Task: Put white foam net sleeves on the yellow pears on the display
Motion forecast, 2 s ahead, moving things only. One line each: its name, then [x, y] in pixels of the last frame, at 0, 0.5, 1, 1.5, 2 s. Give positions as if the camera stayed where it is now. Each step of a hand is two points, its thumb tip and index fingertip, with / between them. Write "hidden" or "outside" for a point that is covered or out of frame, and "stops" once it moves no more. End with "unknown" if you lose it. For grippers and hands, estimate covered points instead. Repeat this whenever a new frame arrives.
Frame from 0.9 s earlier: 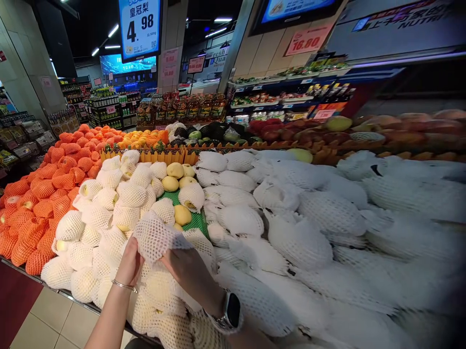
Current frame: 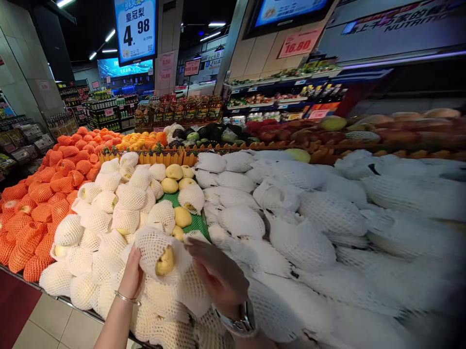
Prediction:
yellow pear: [160, 256] [164, 258] [178, 260] [166, 262] [165, 181]
white foam net sleeve: [153, 248] [154, 249] [175, 261] [165, 271] [165, 180]
left hand: [138, 246]/[146, 237] [138, 240]/[145, 236] [144, 250]/[144, 235] [173, 298]/[151, 239] [170, 193]/[161, 171]
right hand: [185, 257]/[180, 243] [151, 280]/[167, 230] [173, 279]/[172, 246] [174, 271]/[175, 236] [195, 267]/[188, 242]

